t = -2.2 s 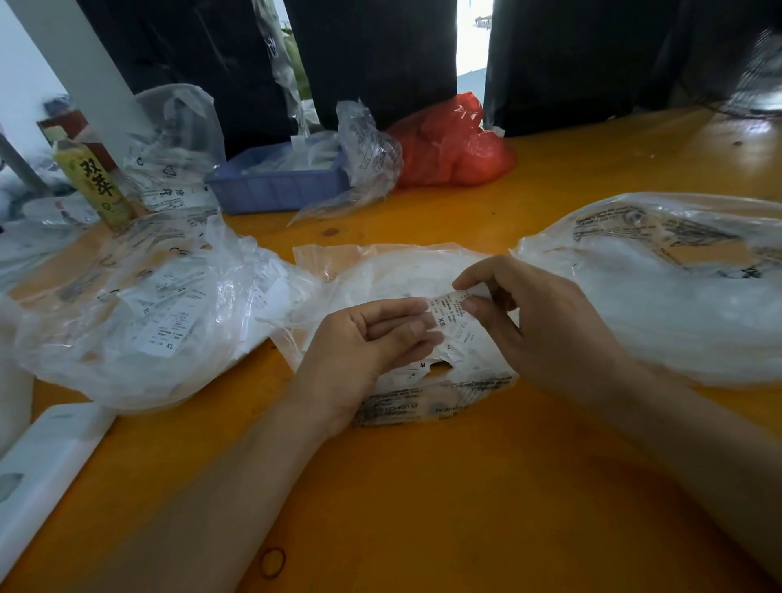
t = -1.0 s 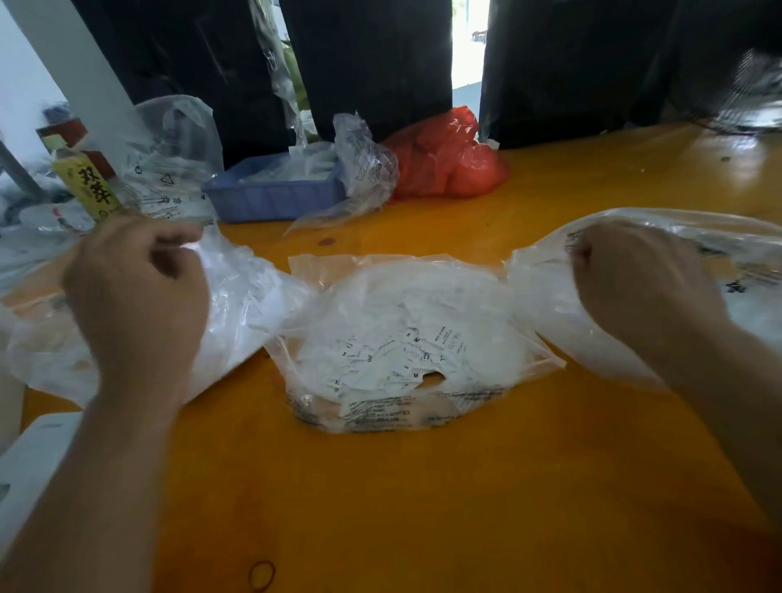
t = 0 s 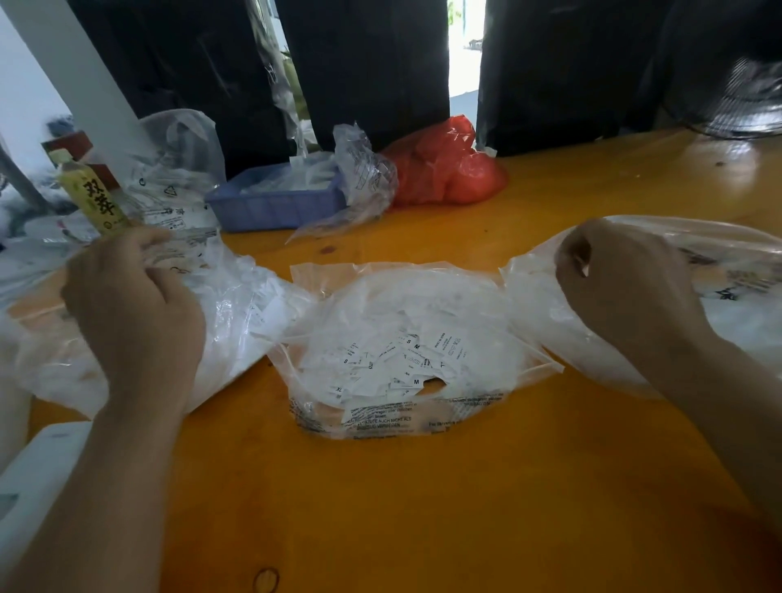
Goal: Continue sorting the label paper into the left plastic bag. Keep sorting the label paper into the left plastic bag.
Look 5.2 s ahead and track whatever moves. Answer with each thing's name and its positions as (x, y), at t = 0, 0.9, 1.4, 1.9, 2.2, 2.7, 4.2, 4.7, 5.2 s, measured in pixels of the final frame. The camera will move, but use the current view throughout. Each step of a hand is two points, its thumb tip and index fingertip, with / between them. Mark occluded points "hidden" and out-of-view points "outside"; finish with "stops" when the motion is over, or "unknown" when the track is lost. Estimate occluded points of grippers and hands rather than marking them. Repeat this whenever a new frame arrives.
white printed label: hidden hidden hidden hidden hidden (477, 341) (485, 288) (463, 313) (461, 324)
small clear plastic pouch: hidden (395, 324) (419, 332) (409, 322) (418, 328) (429, 343) stops
left hand: (145, 269)/(158, 235) (391, 321)/(387, 308) (391, 318)/(390, 310) (393, 316)/(376, 315) (407, 330)/(395, 325) (433, 345)/(431, 325) (406, 335)/(407, 320) (419, 343)/(420, 323) (420, 332)/(419, 316)
right hand: (571, 248)/(570, 262) (447, 345)/(448, 324) (441, 320)/(455, 318) (459, 313)/(450, 315) (432, 319)/(429, 328) (434, 341)/(444, 340) (464, 295)/(475, 297) (451, 319)/(455, 303) (449, 323)/(448, 316)

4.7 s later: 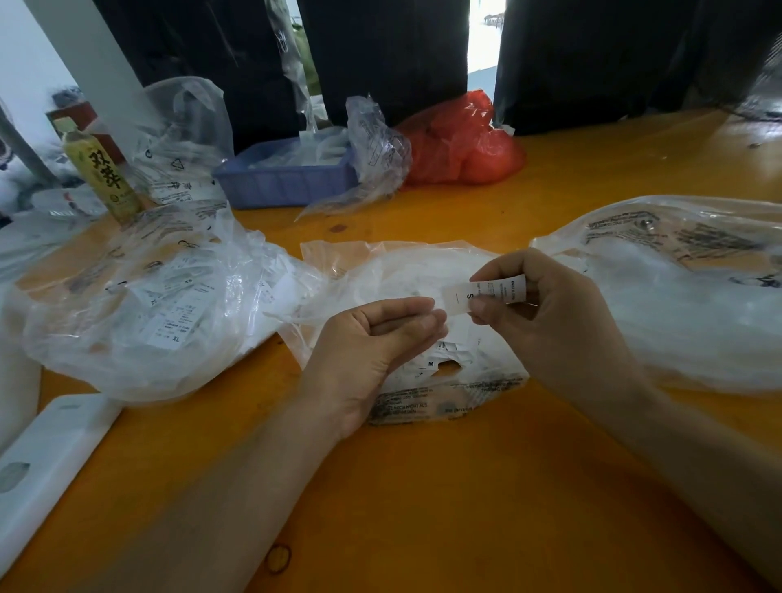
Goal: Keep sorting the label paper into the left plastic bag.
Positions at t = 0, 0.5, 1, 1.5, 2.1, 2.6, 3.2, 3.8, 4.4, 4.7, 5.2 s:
white printed label: (484, 293) (482, 305) (461, 308) (441, 320) (438, 330) hidden hidden hidden hidden hidden hidden
small clear plastic pouch: hidden hidden hidden hidden hidden hidden hidden (467, 295) (441, 315) (435, 318) (410, 316)
left hand: (439, 323)/(439, 303) (440, 311)/(438, 295) (439, 313)/(439, 295) (438, 308)/(437, 292) (437, 310)/(433, 291) (152, 274)/(175, 267) (184, 280)/(199, 247) (434, 281)/(435, 272) (427, 308)/(437, 290) (432, 304)/(437, 303) (402, 296)/(400, 293)
right hand: (471, 300)/(477, 282) (469, 304)/(469, 296) (464, 301)/(458, 271) (461, 309)/(461, 296) (455, 315)/(457, 299) (597, 279)/(610, 281) (632, 271)/(628, 287) (488, 269)/(489, 314) (453, 319)/(457, 336) (473, 279)/(452, 300) (477, 304)/(469, 301)

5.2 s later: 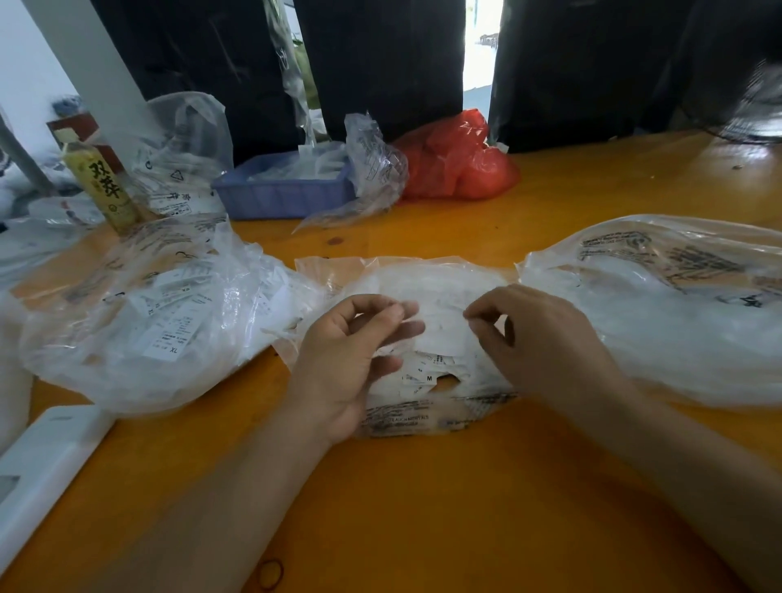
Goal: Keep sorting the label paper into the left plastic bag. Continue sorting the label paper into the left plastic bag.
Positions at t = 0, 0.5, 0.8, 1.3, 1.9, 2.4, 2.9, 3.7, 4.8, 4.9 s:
white printed label: hidden hidden (479, 304) (485, 295) (473, 302) (458, 320) (456, 318) (429, 350) hidden hidden
small clear plastic pouch: (406, 330) (408, 318) (414, 319) (428, 328) (435, 336) (437, 344) (435, 343) (429, 350) hidden hidden
left hand: (398, 310)/(396, 307) (392, 299)/(407, 301) (400, 310)/(408, 299) (417, 323)/(426, 313) (436, 328)/(440, 317) (436, 335)/(437, 322) (431, 328)/(433, 312) (434, 330)/(434, 306) (193, 258)/(189, 245) (236, 255)/(246, 240)
right hand: (472, 319)/(464, 316) (464, 314)/(465, 330) (494, 285)/(489, 288) (497, 298)/(475, 275) (475, 302)/(478, 297) (463, 314)/(465, 312) (476, 303)/(468, 301) (448, 336)/(444, 326) (630, 267)/(625, 286) (624, 257)/(614, 266)

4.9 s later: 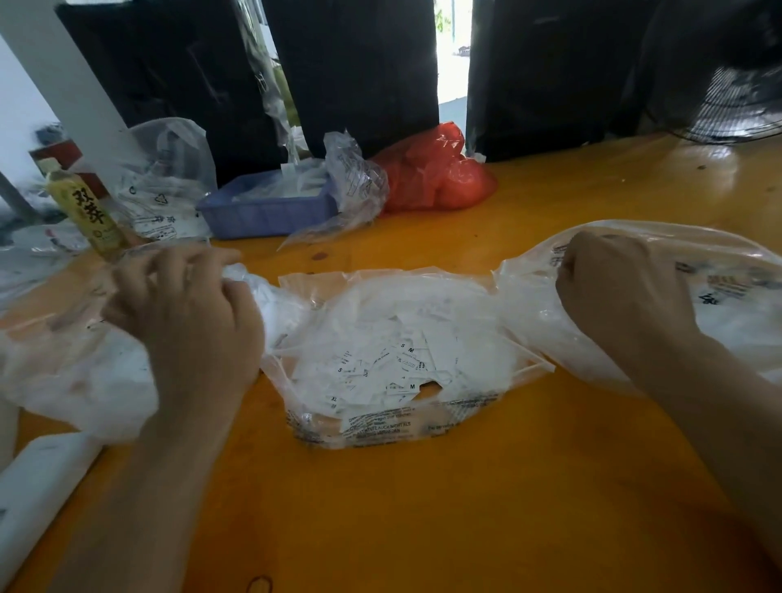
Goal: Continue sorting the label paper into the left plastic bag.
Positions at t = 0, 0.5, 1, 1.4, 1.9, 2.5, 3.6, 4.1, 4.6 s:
white printed label: hidden hidden hidden hidden hidden hidden (469, 289) (441, 316) (429, 335)
small clear plastic pouch: hidden hidden (415, 329) (413, 333) (390, 337) (401, 358) (394, 345) (401, 346) (408, 351)
left hand: (215, 277)/(226, 262) (385, 320)/(407, 313) (436, 338)/(412, 298) (397, 326)/(406, 311) (387, 323)/(380, 318) (397, 342)/(396, 335) (390, 330)/(390, 327) (398, 334)/(400, 325) (396, 340)/(401, 326)
right hand: (589, 261)/(580, 269) (553, 257)/(546, 234) (424, 328)/(433, 323) (436, 321)/(433, 299) (437, 338)/(436, 323) (436, 353)/(442, 353) (458, 300)/(464, 294) (444, 318)/(442, 309) (437, 336)/(429, 325)

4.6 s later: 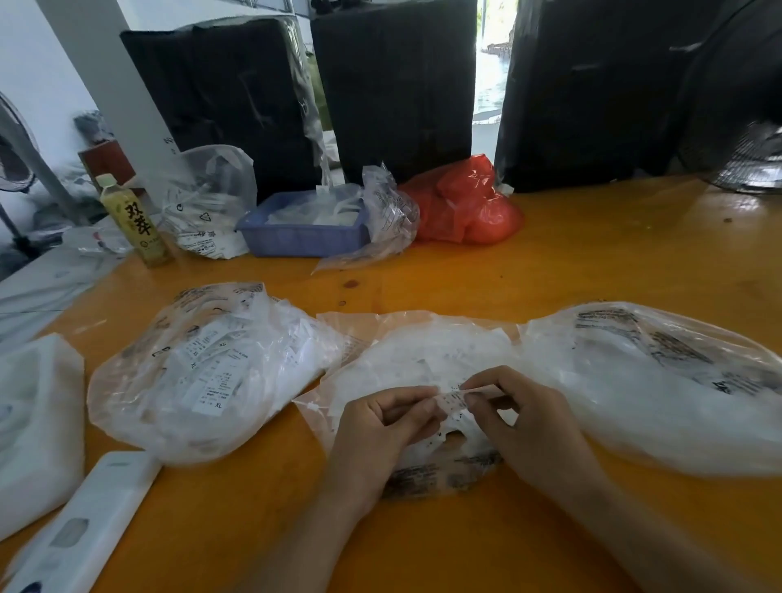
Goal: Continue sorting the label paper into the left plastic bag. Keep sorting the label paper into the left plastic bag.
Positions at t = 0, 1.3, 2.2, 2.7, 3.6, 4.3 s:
small clear plastic pouch: hidden hidden hidden (466, 391) (424, 399) (439, 402)
left hand: (432, 399)/(436, 384) (212, 380)/(214, 364) (427, 361)/(439, 351) (474, 392)/(466, 371) (430, 380)/(422, 383) (441, 390)/(438, 375)
right hand: (468, 397)/(463, 390) (576, 348)/(567, 341) (585, 329)/(581, 328) (478, 374)/(467, 370) (450, 407)/(456, 378) (471, 396)/(474, 396)

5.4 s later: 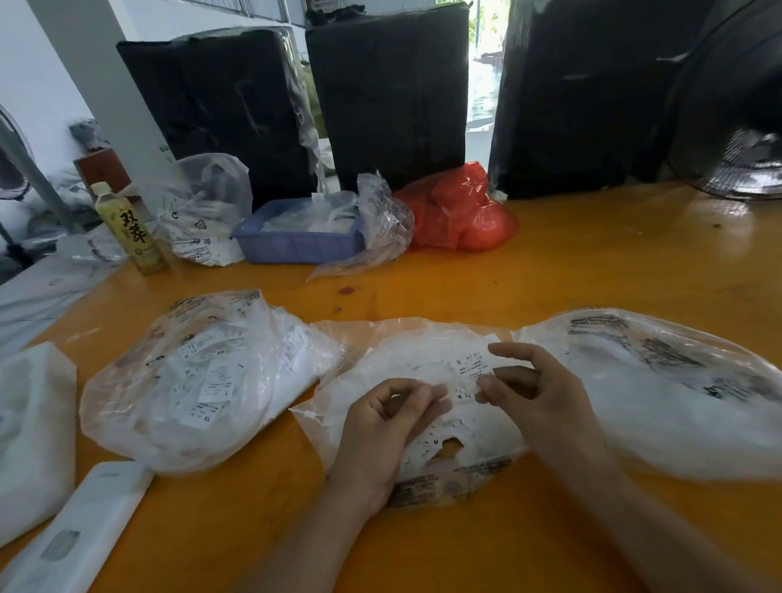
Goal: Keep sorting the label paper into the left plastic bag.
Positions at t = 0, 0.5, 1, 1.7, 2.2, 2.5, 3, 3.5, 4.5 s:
white printed label: (479, 364) (474, 377) (463, 388) (462, 409) (454, 415) (436, 429) (241, 323) hidden hidden
small clear plastic pouch: (436, 401) (444, 408) (449, 409) (456, 413) (451, 417) (436, 429) (241, 323) hidden hidden
left hand: (429, 386)/(432, 383) (444, 395)/(446, 382) (447, 405)/(448, 390) (445, 401)/(450, 385) (440, 395)/(445, 382) (437, 390)/(440, 377) (220, 341)/(227, 317) (210, 359)/(203, 322) (445, 395)/(450, 385)
right hand: (481, 378)/(487, 353) (486, 376)/(479, 368) (480, 379)/(468, 370) (477, 395)/(456, 379) (467, 394)/(468, 386) (452, 407)/(448, 400) (484, 377)/(483, 368) (596, 377)/(578, 379) (459, 396)/(455, 378)

